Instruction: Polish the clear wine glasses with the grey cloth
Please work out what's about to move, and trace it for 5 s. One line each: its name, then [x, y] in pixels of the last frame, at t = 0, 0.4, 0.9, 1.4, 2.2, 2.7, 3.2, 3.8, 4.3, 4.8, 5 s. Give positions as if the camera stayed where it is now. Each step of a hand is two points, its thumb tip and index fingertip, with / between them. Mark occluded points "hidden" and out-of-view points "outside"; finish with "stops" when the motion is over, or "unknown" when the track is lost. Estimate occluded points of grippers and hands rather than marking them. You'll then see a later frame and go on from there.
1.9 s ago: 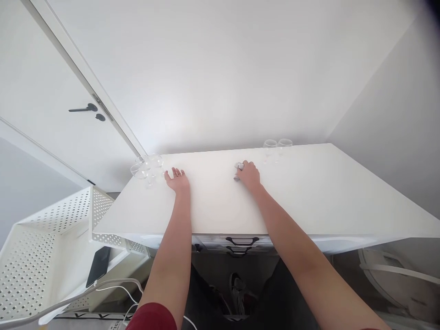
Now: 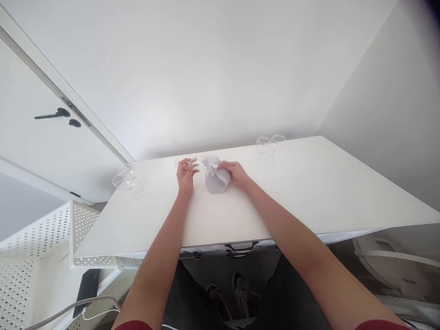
grey cloth: [217, 176] [223, 174] [225, 169] [218, 164] [217, 171] [214, 158] [216, 167] [213, 171] [213, 170] [215, 169] [211, 167]
clear wine glass: [195, 164] [196, 165] [197, 165] [203, 165] [205, 169] [194, 165] [204, 168] stops
left hand: [192, 164]/[191, 161] [194, 164]/[193, 161] [195, 165]/[194, 161] [205, 168]/[201, 163] [208, 170]/[205, 165] [194, 163]/[194, 162] [207, 170]/[203, 167] [208, 171]/[206, 161] [207, 169]/[207, 161] unknown
right hand: [222, 164]/[221, 170] [229, 157]/[225, 159] [230, 162]/[237, 156] [218, 165]/[227, 166] [222, 164]/[221, 163] [217, 173]/[222, 173] [214, 173]/[218, 151] [217, 164]/[213, 160] stops

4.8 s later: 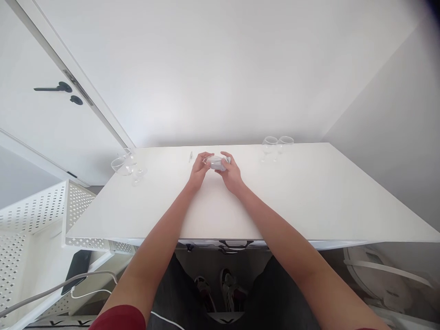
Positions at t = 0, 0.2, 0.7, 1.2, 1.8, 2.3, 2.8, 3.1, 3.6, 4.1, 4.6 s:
grey cloth: [219, 163] [215, 161] [217, 163] [220, 162] [225, 161] [223, 162] [231, 160] [236, 157] [226, 156] [234, 152] [230, 160]
clear wine glass: [210, 161] [208, 160] [208, 160] [212, 160] [218, 159] [216, 162] [222, 162] [223, 162] [218, 156] [221, 158] [224, 159]
right hand: [221, 159]/[219, 154] [220, 160]/[217, 155] [221, 159]/[219, 155] [225, 156]/[224, 154] [231, 155]/[229, 154] [229, 156]/[225, 153] [235, 152]/[235, 149] [236, 152]/[243, 148] [238, 154]/[236, 153] [247, 149]/[234, 148] [233, 154]/[230, 158]

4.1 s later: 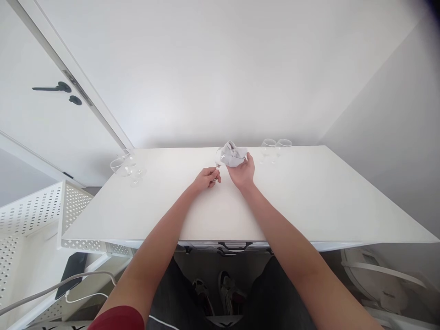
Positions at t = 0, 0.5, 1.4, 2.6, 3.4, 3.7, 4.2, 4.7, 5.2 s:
grey cloth: [233, 154] [229, 162] [222, 158] [223, 164] [212, 178] [215, 173] [212, 179] [213, 172] [215, 176]
clear wine glass: [221, 159] [223, 161] [220, 161] [224, 162] [211, 164] [211, 163] [209, 163] stops
left hand: [220, 170]/[217, 179] [222, 172]/[218, 182] [220, 172]/[216, 179] [224, 177]/[221, 180] [210, 161]/[214, 156] [210, 161]/[215, 156] [206, 157]/[215, 157] [207, 158]/[212, 154] [202, 157]/[212, 157]
right hand: [246, 151]/[233, 150] [232, 156]/[230, 159] [223, 159]/[226, 146] [215, 163]/[218, 166] [206, 171]/[207, 174] [207, 170]/[211, 169] [207, 172]/[209, 176] [208, 171]/[211, 171] [212, 169]/[212, 172]

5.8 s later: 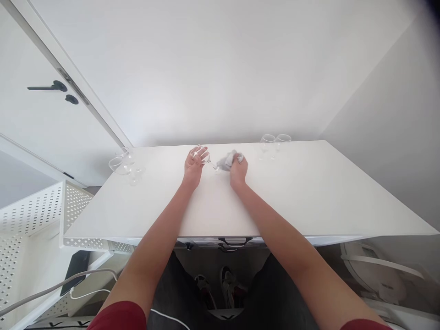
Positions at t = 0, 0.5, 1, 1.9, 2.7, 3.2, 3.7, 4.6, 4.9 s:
grey cloth: [229, 160] [222, 165] [226, 161] [229, 160] [213, 172] [211, 175] [251, 179] [277, 176] [281, 176]
clear wine glass: [204, 159] [207, 159] [209, 161] [210, 161] [201, 157] [210, 157] [255, 160] [278, 156] [282, 155]
left hand: [200, 156]/[201, 148] [214, 165]/[207, 150] [217, 166]/[211, 151] [219, 168]/[213, 152] [209, 159]/[198, 148] [213, 160]/[205, 148] [202, 155]/[207, 158] [200, 154]/[204, 159] [169, 154]/[175, 161]
right hand: [233, 153]/[229, 158] [218, 161]/[220, 161] [225, 157]/[225, 157] [224, 159]/[225, 157] [212, 176]/[207, 171] [213, 178]/[209, 173] [252, 181]/[248, 176] [279, 178]/[275, 171] [281, 178]/[280, 171]

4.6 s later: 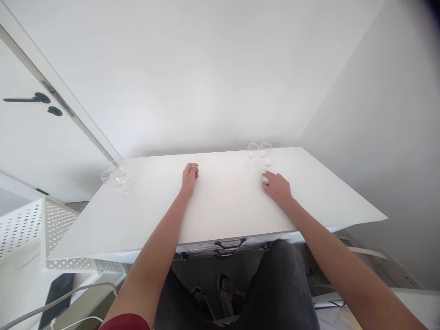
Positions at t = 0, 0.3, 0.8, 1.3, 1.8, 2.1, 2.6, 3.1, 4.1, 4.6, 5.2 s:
grey cloth: [265, 180] [269, 180] [269, 181] [269, 180] [269, 181] [268, 180] [226, 169] [208, 171] [204, 168] stops
clear wine glass: [118, 171] [118, 171] [118, 171] [118, 171] [123, 175] [161, 163] [185, 166] [190, 165] [197, 161] [198, 160] [194, 162]
left hand: [195, 163]/[199, 168] [165, 164]/[171, 170] [118, 185]/[137, 181] [121, 191]/[122, 182] [114, 180]/[120, 173] [150, 161]/[159, 158] [178, 161]/[185, 162] [183, 160]/[189, 159] [195, 157]/[202, 158] stops
right hand: [267, 182]/[263, 175] [269, 182]/[267, 176] [269, 182]/[269, 182] [269, 183]/[269, 182] [269, 182]/[269, 183] [265, 178]/[266, 179] [227, 157]/[225, 163] [208, 169]/[208, 164] [208, 173]/[202, 171] [207, 177]/[203, 168] [205, 177]/[200, 168]

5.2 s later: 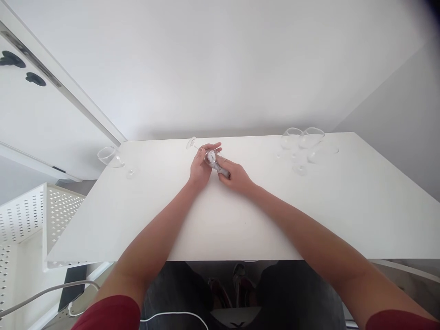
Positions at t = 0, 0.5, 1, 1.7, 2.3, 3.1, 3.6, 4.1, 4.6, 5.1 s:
grey cloth: [217, 163] [220, 163] [225, 159] [225, 162] [224, 158] [219, 160] [223, 163] [228, 160] [243, 156] [246, 146]
clear wine glass: [205, 153] [206, 154] [213, 151] [212, 153] [212, 151] [208, 151] [212, 152] [214, 151] [218, 156] [225, 162]
left hand: [204, 147]/[213, 146] [206, 146]/[213, 149] [211, 148]/[218, 144] [212, 150]/[220, 147] [212, 149]/[219, 147] [207, 147]/[217, 146] [212, 149]/[216, 151] [217, 153]/[223, 152] [213, 151]/[225, 149] [230, 167]/[234, 161]
right hand: [219, 175]/[213, 163] [222, 173]/[217, 164] [232, 163]/[225, 161] [229, 166]/[223, 164] [226, 167]/[222, 160] [222, 169]/[215, 157] [225, 171]/[218, 162] [230, 167]/[224, 162] [248, 159]/[241, 155] [249, 148]/[246, 146]

